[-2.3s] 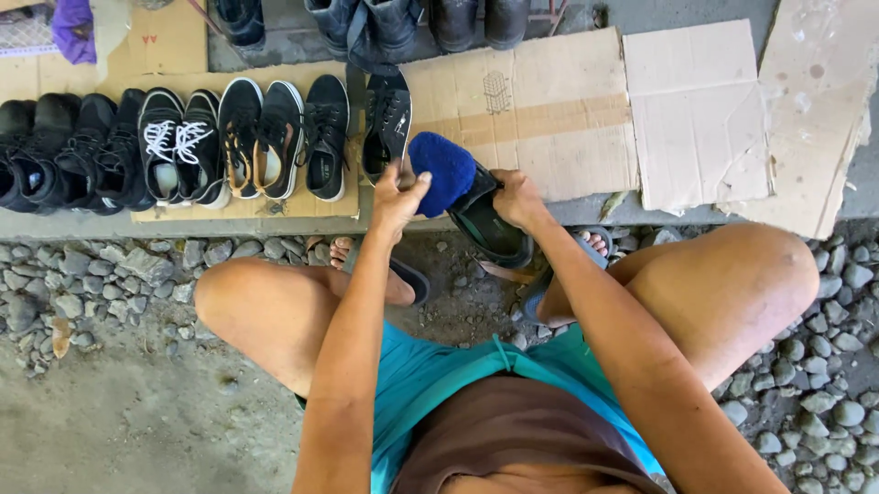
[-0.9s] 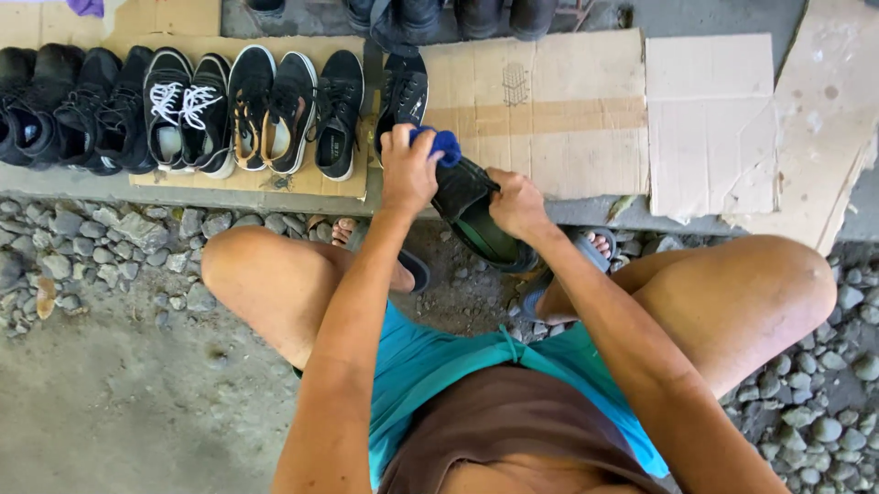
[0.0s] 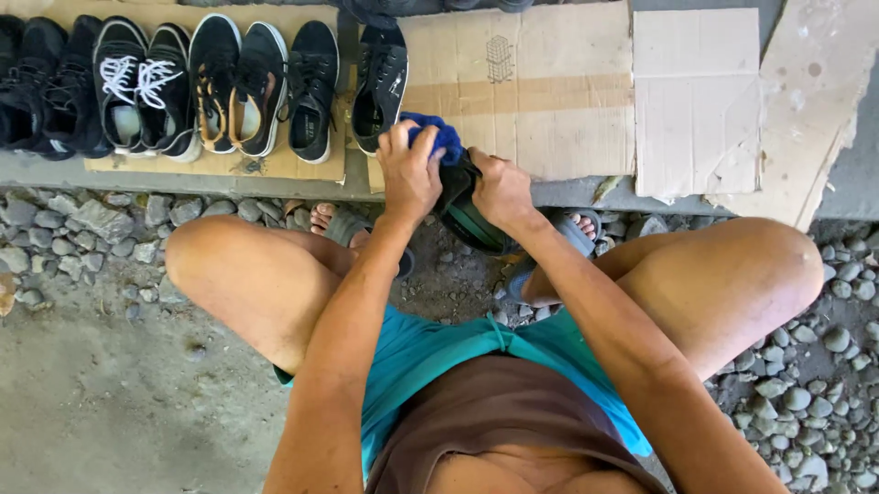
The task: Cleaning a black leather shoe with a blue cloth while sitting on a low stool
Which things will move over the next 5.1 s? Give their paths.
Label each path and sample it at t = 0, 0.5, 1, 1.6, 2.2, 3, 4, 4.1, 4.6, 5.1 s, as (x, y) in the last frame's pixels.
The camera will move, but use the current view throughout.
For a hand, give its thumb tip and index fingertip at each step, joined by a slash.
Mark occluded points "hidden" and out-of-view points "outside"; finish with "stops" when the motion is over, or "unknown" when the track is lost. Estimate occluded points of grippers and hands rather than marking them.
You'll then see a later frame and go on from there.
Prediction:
black leather loafer: (463, 196) (455, 181) (466, 189) (468, 162) (462, 186) (471, 166) (464, 175) (462, 181) (467, 188) (456, 189)
blue cloth: (435, 139) (403, 114) (451, 130) (415, 109) (429, 127) (436, 126) (424, 127) (417, 122) (437, 129) (425, 129)
left hand: (443, 146)/(436, 127) (403, 120)/(393, 109) (456, 140)/(446, 123) (412, 119)/(405, 103) (435, 136)/(427, 119) (440, 142)/(434, 122) (434, 141)/(427, 126) (425, 132)/(418, 118) (438, 140)/(434, 128) (425, 134)/(416, 119)
right hand: (482, 175)/(468, 150) (489, 172)/(473, 147) (492, 165)/(473, 145) (512, 153)/(490, 138) (484, 177)/(473, 148) (494, 173)/(481, 162) (492, 176)/(465, 166) (490, 171)/(467, 164) (484, 171)/(471, 150) (481, 180)/(467, 157)

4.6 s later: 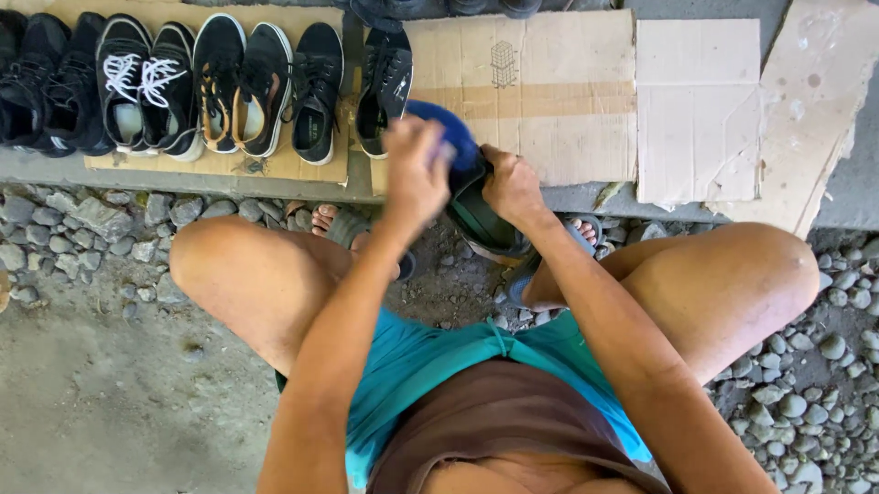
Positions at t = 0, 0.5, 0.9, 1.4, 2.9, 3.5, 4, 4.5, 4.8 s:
black leather loafer: (471, 192) (461, 193) (472, 196) (463, 180) (507, 146) (497, 166) (469, 175) (489, 171) (476, 180)
blue cloth: (445, 133) (432, 132) (463, 140) (430, 126) (464, 127) (471, 135) (422, 98) (463, 147) (435, 116)
left hand: (445, 144)/(442, 132) (431, 137)/(423, 122) (456, 143)/(454, 132) (425, 128)/(416, 120) (462, 137)/(460, 118) (477, 153)/(473, 130) (414, 101)/(409, 87) (467, 163)/(464, 143) (433, 121)/(427, 107)
right hand: (490, 176)/(476, 154) (486, 184)/(472, 162) (492, 182)/(482, 164) (496, 176)/(488, 153) (513, 173)/(523, 160) (530, 180)/(530, 171) (496, 185)/(480, 177) (499, 173)/(506, 166) (494, 179)/(487, 158)

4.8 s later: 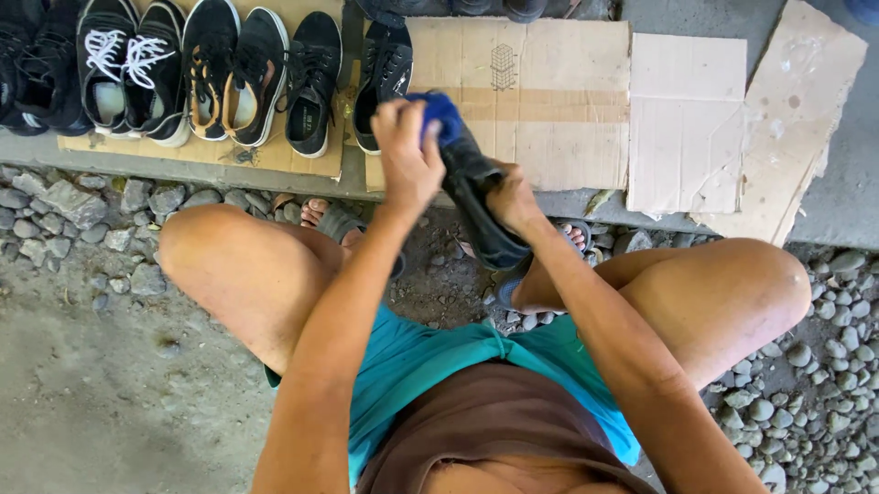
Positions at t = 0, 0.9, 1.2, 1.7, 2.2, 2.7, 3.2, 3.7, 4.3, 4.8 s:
black leather loafer: (470, 182) (452, 198) (455, 194) (458, 184) (518, 121) (491, 157) (518, 143) (498, 162) (504, 158) (493, 161)
blue cloth: (435, 117) (424, 134) (437, 131) (417, 131) (505, 186) (471, 121) (521, 190) (480, 129) (483, 165) (467, 153)
left hand: (434, 121)/(428, 107) (418, 133)/(413, 124) (438, 138)/(434, 130) (413, 130)/(406, 127) (491, 192)/(496, 178) (467, 128)/(465, 113) (524, 212)/(530, 197) (475, 134)/(476, 123) (513, 187)/(475, 142) (479, 159)/(460, 133)
right hand: (488, 182)/(481, 161) (485, 195)/(469, 173) (489, 189)/(480, 174) (503, 186)/(494, 177) (508, 150)/(509, 148) (503, 170)/(504, 169) (512, 164)/(500, 159) (524, 181)/(504, 188) (499, 164)/(476, 181) (502, 169)/(490, 178)

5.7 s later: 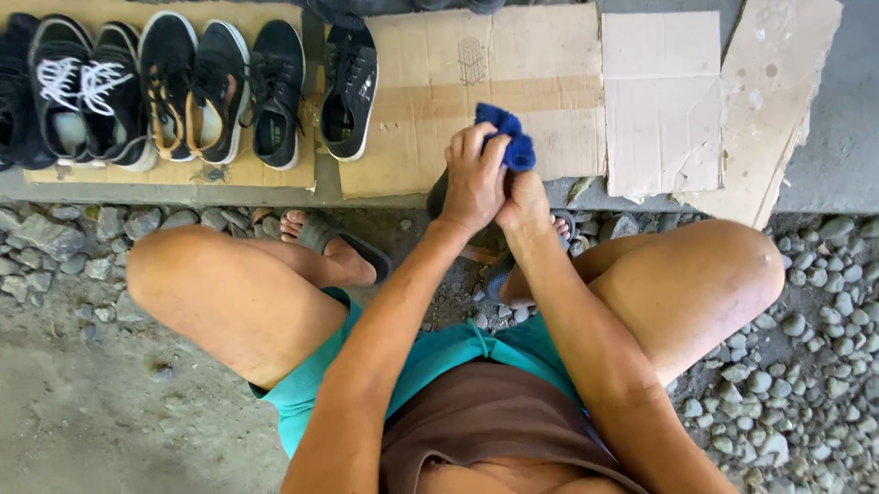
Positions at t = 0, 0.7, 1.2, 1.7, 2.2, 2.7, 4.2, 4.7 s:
black leather loafer: (446, 189) (491, 134) (475, 135) (507, 146) (488, 139) (512, 146) (500, 112) (503, 109)
blue cloth: (507, 137) (441, 127) (525, 120) (453, 139) (539, 132) (455, 139) (434, 195) (436, 197)
left hand: (503, 162)/(507, 137) (442, 136)/(437, 119) (526, 150)/(526, 126) (457, 132)/(452, 126) (535, 156)/(536, 134) (457, 142)/(455, 131) (432, 177)/(427, 171) (431, 181)/(430, 173)
right hand: (506, 149)/(494, 148) (553, 118)/(522, 122) (541, 136)/(535, 139) (560, 146)/(543, 143) (555, 146)/(540, 149) (566, 153)/(543, 150) (558, 125)/(537, 134) (504, 102)/(515, 121)

